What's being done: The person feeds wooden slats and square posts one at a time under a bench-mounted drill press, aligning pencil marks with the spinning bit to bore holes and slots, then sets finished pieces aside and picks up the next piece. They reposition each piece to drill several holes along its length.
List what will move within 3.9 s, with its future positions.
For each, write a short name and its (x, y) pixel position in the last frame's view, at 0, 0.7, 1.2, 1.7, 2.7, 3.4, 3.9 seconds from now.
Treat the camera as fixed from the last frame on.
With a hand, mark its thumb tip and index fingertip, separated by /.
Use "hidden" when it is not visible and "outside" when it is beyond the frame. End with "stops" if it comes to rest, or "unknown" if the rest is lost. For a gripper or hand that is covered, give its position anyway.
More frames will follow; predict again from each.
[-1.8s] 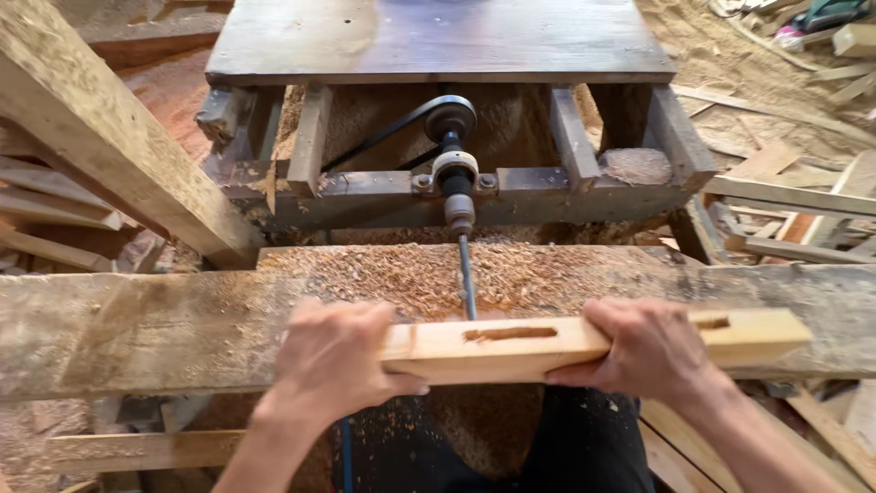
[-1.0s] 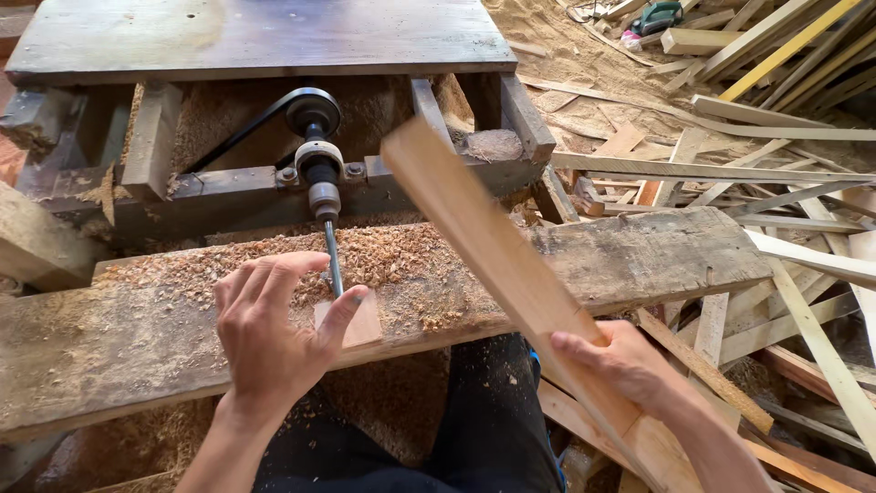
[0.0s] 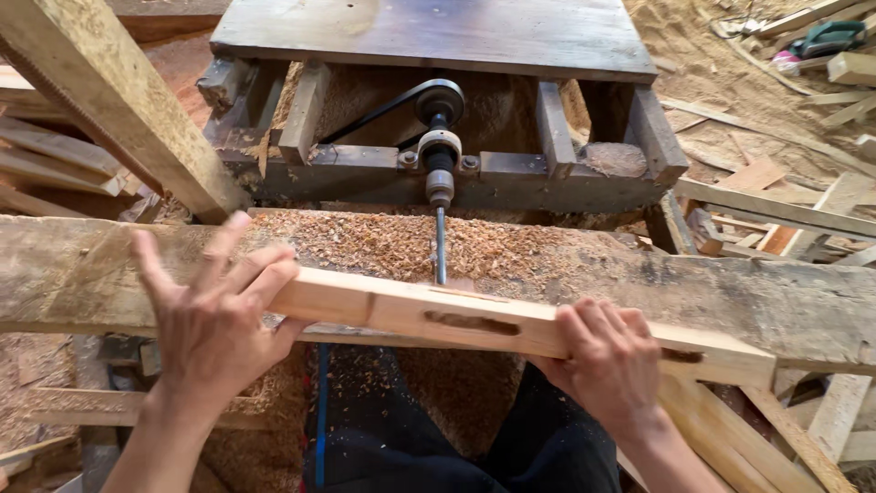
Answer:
wooden board with cut slots: (509, 326) (485, 334) (489, 333) (485, 333) (375, 383) (771, 361) outside
left hand: (318, 305)/(289, 268) (305, 332)/(282, 334) (305, 330)/(281, 335) (298, 323)/(274, 319) (333, 352)/(326, 332) (694, 439)/(683, 329) outside/(769, 402)
right hand: (524, 349)/(557, 329) (520, 350)/(529, 339) (519, 350)/(528, 339) (529, 352)/(532, 331) (450, 424)/(458, 387) (691, 413)/(715, 374) outside

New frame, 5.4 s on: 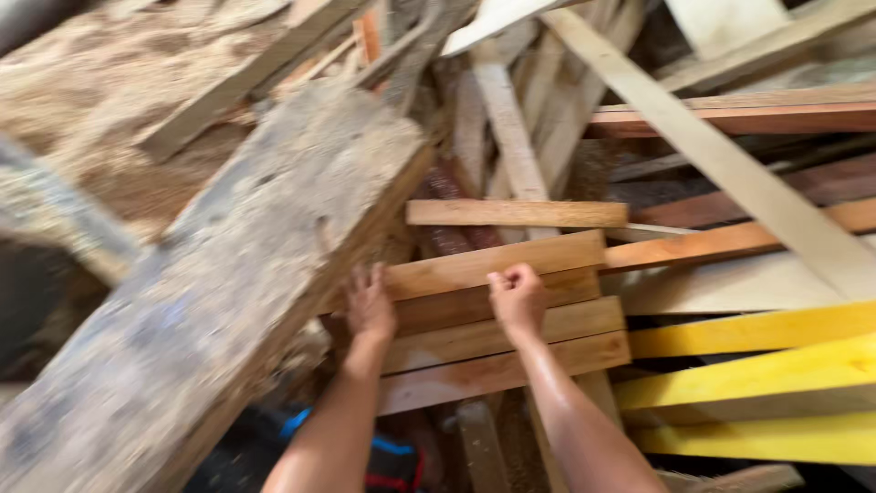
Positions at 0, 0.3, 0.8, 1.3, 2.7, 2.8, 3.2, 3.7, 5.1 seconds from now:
wooden board with cut slots: (465, 270) (461, 273) (453, 279) (445, 339) hidden hidden hidden hidden hidden
left hand: (383, 292)/(384, 240) (399, 300)/(401, 245) (397, 307)/(392, 243) (434, 378)/(419, 316) outside outside outside outside unknown
right hand: (488, 267)/(502, 268) (500, 280)/(483, 240) (493, 286)/(476, 243) (430, 326)/(449, 290) outside outside outside outside unknown

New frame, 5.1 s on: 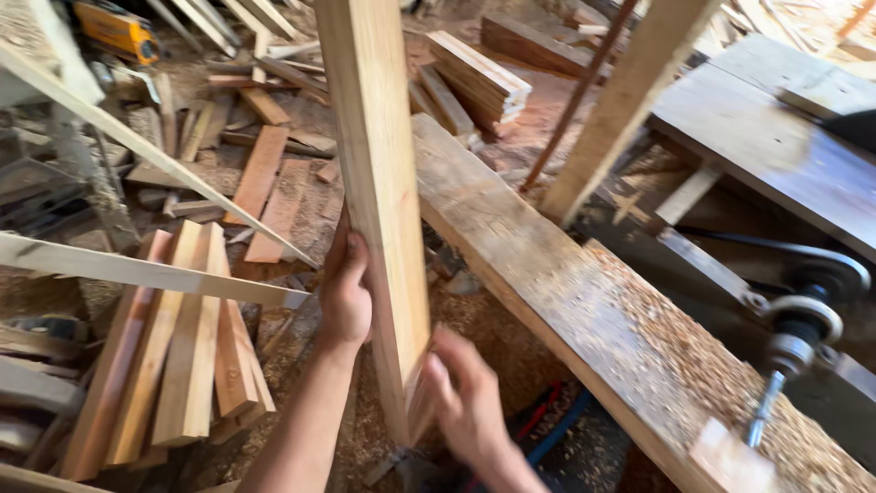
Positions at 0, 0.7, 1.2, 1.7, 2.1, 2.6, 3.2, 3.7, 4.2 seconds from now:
pale pencil-marked wooden board: (381, 205) (544, 253) (562, 323) (598, 325) (634, 324) (805, 380) (766, 435) (796, 481) outside
left hand: (356, 237)/(367, 189) (541, 237)/(513, 172) (514, 244)/(474, 219) (541, 273)/(556, 244) (644, 304)/(593, 253) (699, 422)/(733, 336) (699, 436)/(769, 405) (730, 464)/(778, 438) outside/(716, 423)
right hand: (418, 364)/(420, 336) (548, 304)/(576, 291) (608, 358)/(591, 352) (650, 397)/(613, 372) (675, 409)/(622, 388) outside outside outside outside

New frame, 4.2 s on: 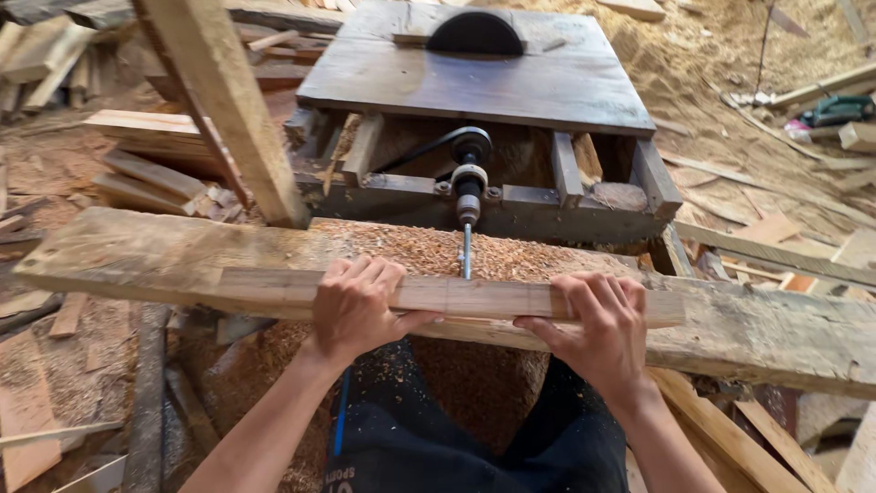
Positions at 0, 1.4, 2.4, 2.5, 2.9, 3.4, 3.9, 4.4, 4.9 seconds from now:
pale pencil-marked wooden board: (452, 297) (414, 291) (402, 286) (401, 286) (401, 288) (404, 287) (408, 287) (407, 283) (403, 291)
left hand: (442, 317)/(395, 283) (390, 319)/(369, 262) (374, 297)/(353, 251) (373, 297)/(352, 253) (371, 298)/(354, 252) (370, 298)/(356, 250) (370, 312)/(360, 255) (379, 303)/(356, 256) (361, 268)/(354, 254)
right hand: (521, 325)/(556, 288) (486, 323)/(513, 271) (476, 314)/(509, 290) (477, 317)/(510, 291) (479, 325)/(510, 295) (480, 326)/(510, 289) (474, 321)/(511, 280) (489, 313)/(515, 279) (510, 331)/(515, 310)

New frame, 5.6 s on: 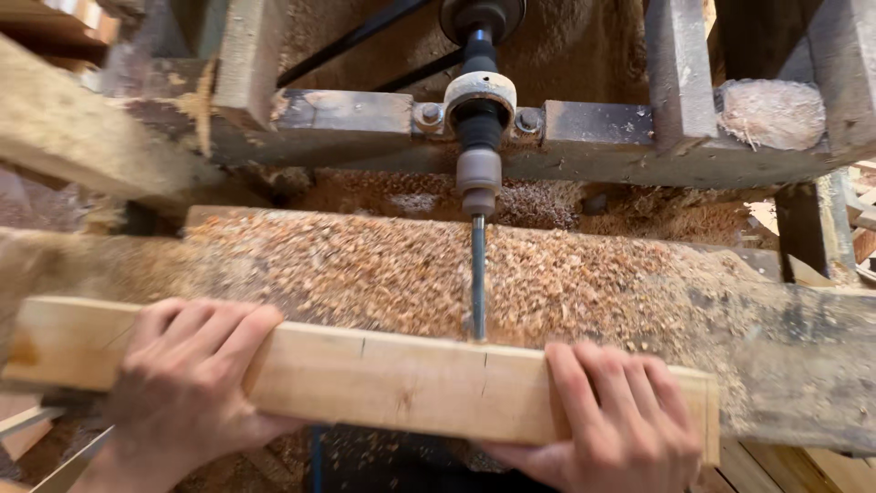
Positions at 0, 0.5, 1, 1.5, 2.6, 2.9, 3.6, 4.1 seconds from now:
pale pencil-marked wooden board: (367, 377) (358, 401) (363, 398) (360, 395) (370, 424) (443, 418) (468, 425) (476, 403)
left hand: (329, 413)/(270, 318) (325, 463)/(255, 353) (335, 456)/(254, 365) (335, 474)/(261, 365) (283, 471)/(221, 362) (343, 461)/(291, 360) (344, 443)/(302, 363) (367, 444)/(323, 353)
right hand: (482, 424)/(565, 354) (473, 457)/(566, 374) (486, 443)/(569, 345) (483, 441)/(570, 356) (498, 474)/(579, 404) (562, 476)/(646, 408) (601, 477)/(665, 399) (600, 466)/(655, 378)

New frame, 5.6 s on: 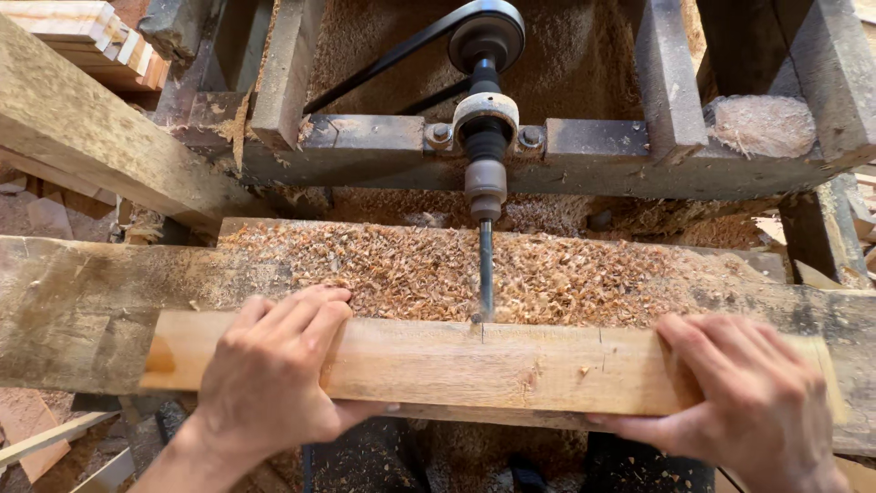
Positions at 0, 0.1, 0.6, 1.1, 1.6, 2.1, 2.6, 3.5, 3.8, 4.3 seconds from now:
pale pencil-marked wooden board: (490, 364) (491, 363) (490, 386) (487, 374) (484, 434) (468, 414) (463, 393) (466, 372) stops
left hand: (394, 407)/(340, 315) (392, 405)/(338, 310) (404, 414)/(341, 319) (411, 428)/(342, 313) (367, 436)/(324, 391) (383, 462)/(325, 364) (378, 451)/(324, 339) (384, 427)/(325, 332) (369, 400)/(330, 303) (373, 407)/(338, 306)
right hand: (608, 423)/(669, 329) (611, 427)/(673, 337) (609, 420)/(669, 347) (611, 425)/(677, 360) (615, 472)/(691, 433) (603, 454)/(662, 370) (589, 437)/(639, 343) (589, 404)/(644, 312) (579, 428)/(651, 343) (584, 433)/(648, 360)

